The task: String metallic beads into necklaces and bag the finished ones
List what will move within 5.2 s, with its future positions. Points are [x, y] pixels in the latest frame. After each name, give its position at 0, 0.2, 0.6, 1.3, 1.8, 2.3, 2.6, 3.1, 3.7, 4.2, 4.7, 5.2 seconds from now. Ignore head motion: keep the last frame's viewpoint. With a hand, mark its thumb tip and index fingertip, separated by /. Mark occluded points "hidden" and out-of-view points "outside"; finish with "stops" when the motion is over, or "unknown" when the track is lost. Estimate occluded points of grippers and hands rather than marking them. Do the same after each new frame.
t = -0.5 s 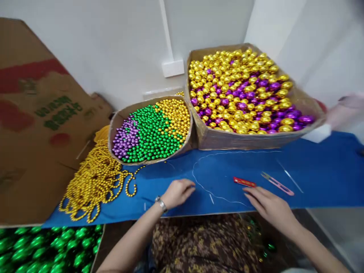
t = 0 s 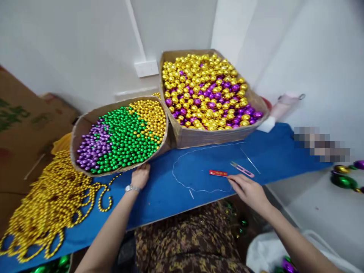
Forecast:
long gold bead strand: [51, 205] [61, 195] [68, 192] [28, 216] [1, 223] outside [6, 217] [4, 219] outside outside outside [3, 222]
white thread: [173, 168] [178, 167] [180, 162] [166, 168] [154, 172] [152, 171] [156, 169] [157, 171] [153, 172] [154, 171] [151, 171] [149, 172]
left hand: [147, 170]/[150, 168] [149, 169]/[151, 168] [182, 176]/[182, 178] [192, 178]/[191, 183] [187, 184]/[186, 188] [182, 183]/[181, 186] [176, 182]/[178, 184] [176, 181]/[178, 183] [177, 185]/[178, 188] [174, 183]/[180, 183] [172, 179]/[176, 183] [164, 187]/[168, 184]
right hand: [231, 181]/[226, 178] [238, 183]/[234, 181] [236, 181]/[229, 177] [217, 186]/[213, 187] [190, 183]/[187, 186] [189, 184]/[187, 188] [187, 181]/[181, 180] [180, 187]/[172, 181] [177, 179]/[172, 177] [177, 183]/[174, 181] [183, 167]/[181, 170] [170, 177]/[165, 175]

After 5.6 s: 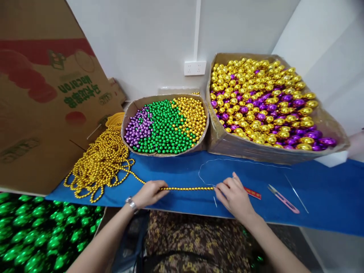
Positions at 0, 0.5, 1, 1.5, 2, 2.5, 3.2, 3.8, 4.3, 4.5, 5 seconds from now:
pink thread snips: [284, 200] [284, 200] [284, 200] [284, 200] [284, 200] [284, 200] [282, 193] [199, 176] [226, 178] [223, 182] outside
short gold bead strand: hidden hidden hidden hidden hidden [200, 165] [273, 170] stops
white thread: [201, 168] [200, 171] [203, 173] [202, 173] [201, 171] [164, 166] [196, 176] [178, 169] [206, 178] [260, 181] [299, 255]
left hand: [169, 192]/[170, 191] [151, 198]/[152, 199] [148, 197]/[149, 196] [145, 198]/[148, 198] [159, 175]/[159, 177] [144, 168]/[143, 170] [152, 165]/[152, 166] [153, 162]/[153, 164] [162, 165]/[164, 160] [185, 170]/[188, 166] [278, 228]/[276, 231]
right hand: [214, 188]/[215, 192] [218, 199]/[225, 206] [219, 202]/[225, 208] [219, 203]/[225, 208] [218, 169]/[217, 170] [208, 168]/[207, 164] [285, 197]/[276, 192] [199, 179]/[201, 174] [224, 180]/[224, 175] [224, 186]/[223, 185] outside

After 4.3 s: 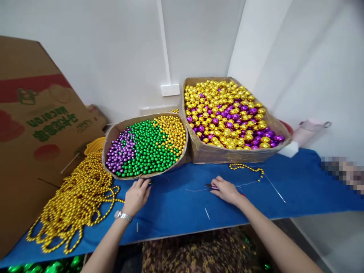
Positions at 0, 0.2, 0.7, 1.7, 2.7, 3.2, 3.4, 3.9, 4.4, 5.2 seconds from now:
pink thread snips: [213, 187] [210, 192] outside [313, 263] [274, 195] [268, 200] stops
white thread: [196, 190] [241, 184] [284, 250] [257, 208] [235, 179] [210, 184] [204, 187] [196, 194] stops
long beading needle: [276, 190] [276, 190] [276, 190] [276, 190] [276, 190] [261, 187] [254, 185] [202, 195] [199, 196] [199, 196]
left hand: [150, 186]/[152, 180] [172, 187]/[175, 182] [263, 227]/[263, 230] [278, 232]/[275, 234] [239, 181]/[237, 183] [209, 186]/[211, 187] [202, 190]/[204, 191] [194, 196]/[197, 196] stops
right hand: [212, 189]/[212, 184] [212, 195]/[212, 195] outside [303, 262]/[293, 250] [269, 189]/[270, 184] unknown

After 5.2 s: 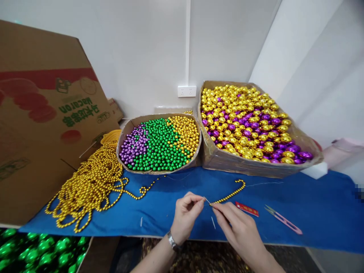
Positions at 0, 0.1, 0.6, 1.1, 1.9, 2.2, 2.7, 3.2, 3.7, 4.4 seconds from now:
long beading needle: [209, 202] [209, 203] [209, 204] [210, 204] [211, 205] [212, 205] [214, 204] [212, 206] [211, 206] [233, 200]
left hand: [203, 201]/[206, 201] [203, 201]/[206, 201] [205, 201]/[207, 199] [204, 200]/[207, 202] [206, 202]/[209, 202] [207, 203]/[210, 203] [207, 203]/[210, 202] [207, 202]/[209, 201] [207, 203]/[208, 201] [208, 187]/[207, 191]
right hand: [217, 212]/[210, 205] [217, 212]/[210, 205] [217, 213]/[209, 206] [218, 213]/[211, 207] [220, 214]/[212, 208] [221, 214]/[214, 208] [222, 214]/[214, 208] [220, 215]/[213, 209] [217, 214]/[210, 208] [218, 199]/[210, 192]

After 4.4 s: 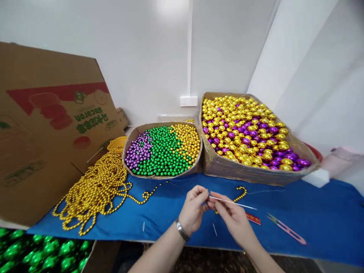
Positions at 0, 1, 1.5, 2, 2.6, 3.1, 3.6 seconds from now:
short gold bead strand: [241, 195] [238, 186] [245, 188] [246, 196] stops
white thread: [208, 199] [230, 149] [231, 158] [216, 164] [193, 170] [198, 186] [201, 197]
long beading needle: [232, 202] [278, 92] [279, 65] [228, 84] [195, 92] [195, 143] [195, 176]
left hand: [209, 190]/[208, 194] [212, 167]/[212, 172] [212, 187]/[212, 191] [202, 193]/[205, 195] [173, 160]/[174, 159] [176, 162]/[178, 159] [176, 160]/[177, 159]
right hand: [218, 202]/[211, 195] [255, 108]/[254, 117] [268, 79]/[259, 90] [221, 111]/[218, 116] [196, 118]/[193, 121] unknown

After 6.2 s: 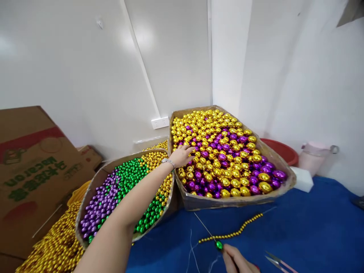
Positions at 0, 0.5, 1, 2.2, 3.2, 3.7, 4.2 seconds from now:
white thread: hidden hidden [187, 264] outside outside stops
long beading needle: hidden hidden [201, 227] [156, 248] [161, 241] [158, 244] [156, 247]
small green bead: hidden hidden [211, 243] outside [175, 269] [174, 272] outside
large gold bead: hidden [189, 163] [177, 189] [164, 263] [168, 255] [165, 258] [163, 261]
left hand: [194, 158]/[195, 149] [191, 167]/[193, 163] [173, 185]/[181, 178] [136, 250]/[140, 234] [152, 208]/[156, 206] [107, 208]/[110, 205] [111, 211]/[115, 206]

